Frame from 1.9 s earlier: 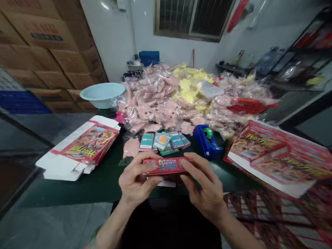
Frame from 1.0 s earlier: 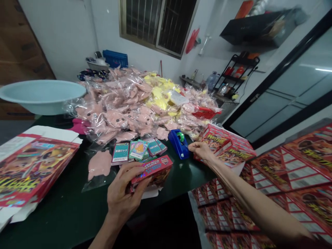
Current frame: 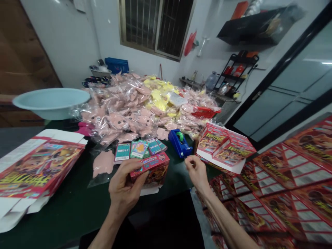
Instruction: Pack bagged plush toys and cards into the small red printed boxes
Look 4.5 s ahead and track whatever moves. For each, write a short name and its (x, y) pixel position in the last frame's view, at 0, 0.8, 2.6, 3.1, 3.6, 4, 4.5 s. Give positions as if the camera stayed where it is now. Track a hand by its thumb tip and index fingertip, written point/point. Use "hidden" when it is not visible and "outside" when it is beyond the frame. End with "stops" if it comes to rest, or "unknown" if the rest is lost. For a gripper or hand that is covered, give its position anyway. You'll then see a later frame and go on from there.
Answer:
small red printed box: (151, 169) (148, 170) hidden hidden (146, 174) (160, 194) (148, 205)
bagged yellow plush toy: hidden hidden hidden (164, 97) (136, 142) (153, 159) (177, 154)
strip of clear tape: (186, 160) (154, 168) hidden hidden hidden hidden hidden
right hand: (184, 158)/(184, 162) (154, 167)/(167, 154) (150, 104)/(151, 105) (161, 89)/(161, 90) (148, 150)/(146, 151) (154, 156)/(148, 149) (179, 161)/(182, 157)

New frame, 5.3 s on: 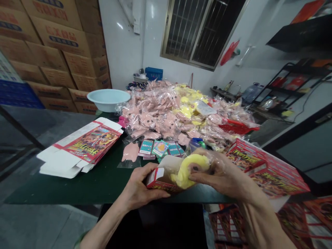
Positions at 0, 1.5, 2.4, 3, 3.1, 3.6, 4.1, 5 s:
small red printed box: (165, 178) (131, 178) (128, 178) (127, 177) (127, 177) (128, 178) (130, 178) (159, 176)
bagged yellow plush toy: (192, 169) (137, 178) (138, 177) (138, 175) (138, 176) (138, 176) (139, 175) hidden
teal printed card: (173, 149) (173, 150) (172, 148) (172, 149) (172, 149) (172, 149) (180, 144) (182, 174)
left hand: (170, 194)/(164, 172) (134, 185)/(131, 179) unknown
right hand: (186, 175)/(189, 170) (168, 156)/(169, 147) (180, 150)/(176, 149) (173, 156)/(173, 155) (172, 157)/(173, 155) (173, 156)/(174, 156) (183, 145)/(179, 145) (201, 179)/(199, 173)

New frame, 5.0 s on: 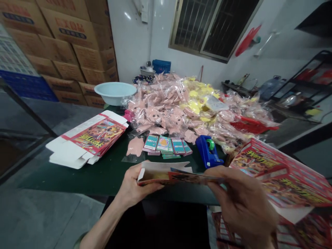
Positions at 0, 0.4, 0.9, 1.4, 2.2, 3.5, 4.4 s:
small red printed box: (163, 174) (159, 178) (161, 170) (170, 171) (173, 175) (171, 176) (171, 170)
left hand: (163, 187)/(159, 177) (163, 192)/(159, 182) (153, 179)/(145, 159) (153, 171)/(161, 165) (156, 174)/(157, 170) (157, 174)/(163, 170) (168, 177)/(167, 171)
right hand: (212, 183)/(210, 177) (180, 183)/(167, 172) (174, 177)/(180, 161) (185, 175)/(184, 165) (190, 188)/(189, 176) (187, 189)/(182, 174) (227, 161)/(224, 158)

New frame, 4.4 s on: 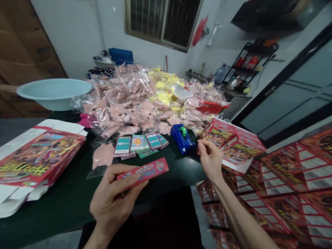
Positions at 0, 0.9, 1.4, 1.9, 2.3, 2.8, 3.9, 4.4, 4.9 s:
small red printed box: (144, 173) (147, 170) (146, 169) (146, 173) (148, 172) (158, 171) (153, 172) (154, 172) (155, 176)
strip of clear tape: (197, 141) (191, 150) (164, 173) (148, 178) (152, 179) (156, 174) (152, 169) (156, 173) (153, 175)
left hand: (143, 180)/(138, 176) (146, 177)/(143, 173) (145, 172)/(140, 167) (145, 178)/(144, 170) (137, 175)/(146, 169) (150, 176)/(159, 174) (147, 168)/(145, 176) (154, 171)/(153, 179) (152, 168)/(148, 181)
right hand: (196, 145)/(194, 143) (190, 146)/(189, 146) (166, 181)/(166, 190) (150, 181)/(148, 192) (154, 181)/(153, 190) (159, 180)/(157, 187) (157, 179)/(157, 189) (159, 181)/(152, 183) (158, 181)/(150, 185)

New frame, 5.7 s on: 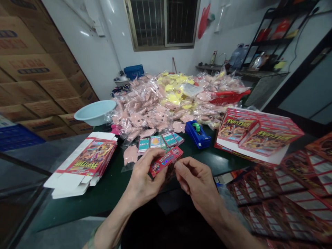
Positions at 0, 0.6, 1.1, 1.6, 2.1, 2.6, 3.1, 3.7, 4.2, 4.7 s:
small red printed box: (166, 163) (167, 165) (169, 164) (167, 162) (166, 164) (167, 163) (171, 176) (253, 128) (239, 125) (237, 132)
strip of clear tape: (174, 163) (170, 162) (171, 163) (168, 161) (167, 165) (166, 168) hidden hidden hidden hidden
left hand: (164, 167)/(166, 156) (163, 169)/(163, 163) (164, 171)/(171, 162) (162, 170)/(172, 160) (162, 169)/(171, 160) (161, 167)/(168, 158) (164, 178)/(177, 164) (231, 163)/(240, 151) (228, 165)/(231, 158) (217, 169)/(222, 156)
right hand: (176, 163)/(178, 175) (171, 161)/(177, 175) (170, 163)/(178, 177) (167, 161)/(175, 174) (166, 167)/(177, 176) (164, 173)/(166, 185) (185, 175)/(178, 164) (269, 118)/(267, 107) (246, 119)/(244, 113) (229, 126)/(237, 112)

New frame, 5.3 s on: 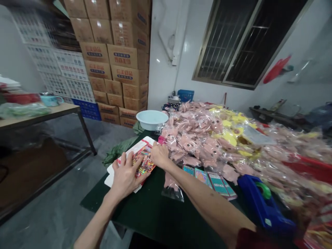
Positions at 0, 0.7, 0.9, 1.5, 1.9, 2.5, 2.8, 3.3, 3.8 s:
small red printed box: (140, 163) (240, 206) (278, 234) (242, 208) (247, 208) (263, 210) (265, 211) (271, 214) (284, 225)
left hand: (146, 171)/(143, 157) (199, 206)/(197, 185) (223, 216)/(223, 210) (205, 209)/(201, 202) (202, 202)/(189, 174) (204, 180)/(201, 171) (207, 188)/(203, 176) (210, 201)/(220, 201) (222, 203)/(229, 200)
right hand: (149, 152)/(152, 146) (209, 184)/(221, 194) (236, 193)/(241, 196) (238, 205)/(250, 191) (241, 203)/(241, 193) (244, 203)/(242, 196) (246, 209)/(249, 190) (258, 217)/(248, 209) (254, 215)/(245, 206)

